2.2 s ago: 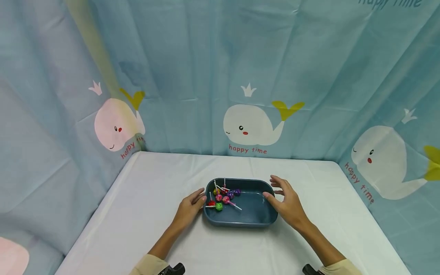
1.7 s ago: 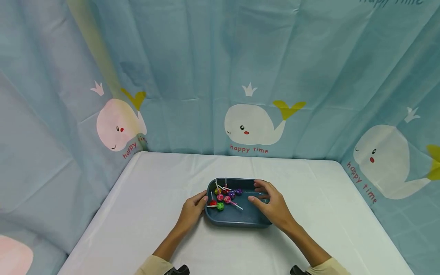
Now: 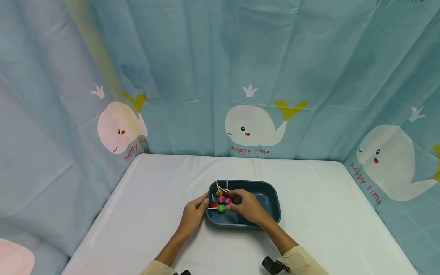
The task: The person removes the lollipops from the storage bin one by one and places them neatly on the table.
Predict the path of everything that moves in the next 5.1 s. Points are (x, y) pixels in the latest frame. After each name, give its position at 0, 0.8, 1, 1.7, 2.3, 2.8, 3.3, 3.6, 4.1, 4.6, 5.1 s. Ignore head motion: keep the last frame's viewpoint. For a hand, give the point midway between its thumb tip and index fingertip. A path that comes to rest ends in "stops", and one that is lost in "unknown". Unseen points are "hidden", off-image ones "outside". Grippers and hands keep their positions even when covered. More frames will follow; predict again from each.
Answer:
pink lollipop: (228, 201) (230, 205) (231, 205) (239, 197) (252, 193) (265, 191) (277, 192) (284, 193) (294, 194) (301, 198) (302, 201)
right hand: (222, 202) (223, 209) (224, 207) (233, 198) (246, 194) (260, 192) (273, 192) (280, 193) (291, 194) (298, 196) (299, 202)

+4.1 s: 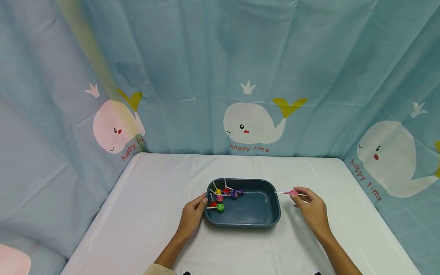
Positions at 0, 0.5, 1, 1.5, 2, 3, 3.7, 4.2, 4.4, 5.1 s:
pink lollipop: (294, 193) (301, 196) (302, 200) stops
right hand: (290, 192) (298, 195) (298, 200) (299, 201) (300, 197) (282, 188) (263, 185) (254, 185) (251, 185) (243, 186)

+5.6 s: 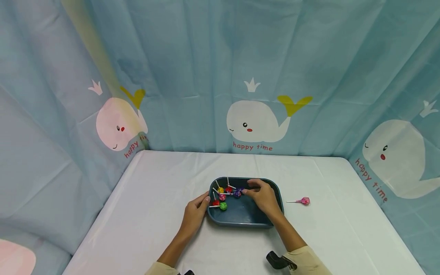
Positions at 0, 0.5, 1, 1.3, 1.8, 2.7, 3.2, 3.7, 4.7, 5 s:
purple lollipop: (243, 191) (243, 191) (243, 194) (243, 195) (247, 196) (260, 194) (273, 192) (284, 193) (304, 200) (310, 202)
right hand: (241, 188) (238, 191) (237, 197) (237, 198) (239, 197) (254, 194) (266, 192) (277, 193) (300, 198) (304, 201)

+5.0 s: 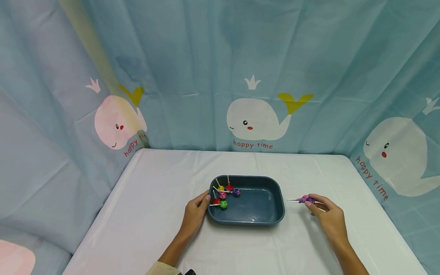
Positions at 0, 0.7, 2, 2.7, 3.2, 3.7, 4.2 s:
purple lollipop: (311, 200) (314, 206) (313, 208) stops
right hand: (305, 199) (309, 206) (310, 206) (305, 199) (299, 195) (288, 192) (274, 189)

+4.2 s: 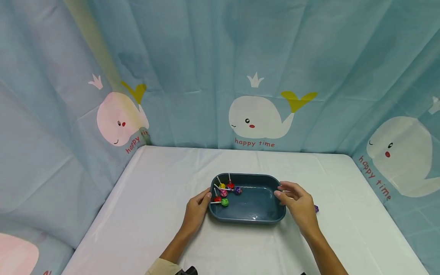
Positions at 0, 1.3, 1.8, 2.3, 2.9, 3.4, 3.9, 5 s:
blue-purple lollipop: (239, 191) (239, 191) (239, 191) (239, 191) (238, 190) (239, 193) (241, 194) (260, 193)
right hand: (275, 188) (247, 184) (243, 185) (237, 187) (231, 191) (232, 196) (235, 194) (253, 193)

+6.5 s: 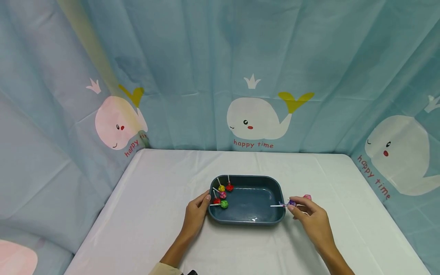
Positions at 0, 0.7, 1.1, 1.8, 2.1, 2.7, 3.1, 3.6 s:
blue-purple lollipop: (292, 203) (306, 210) (311, 213) (317, 218) (319, 218) (318, 218) stops
right hand: (286, 203) (300, 209) (304, 212) (313, 219) (314, 219) (314, 219) (316, 215) (311, 209)

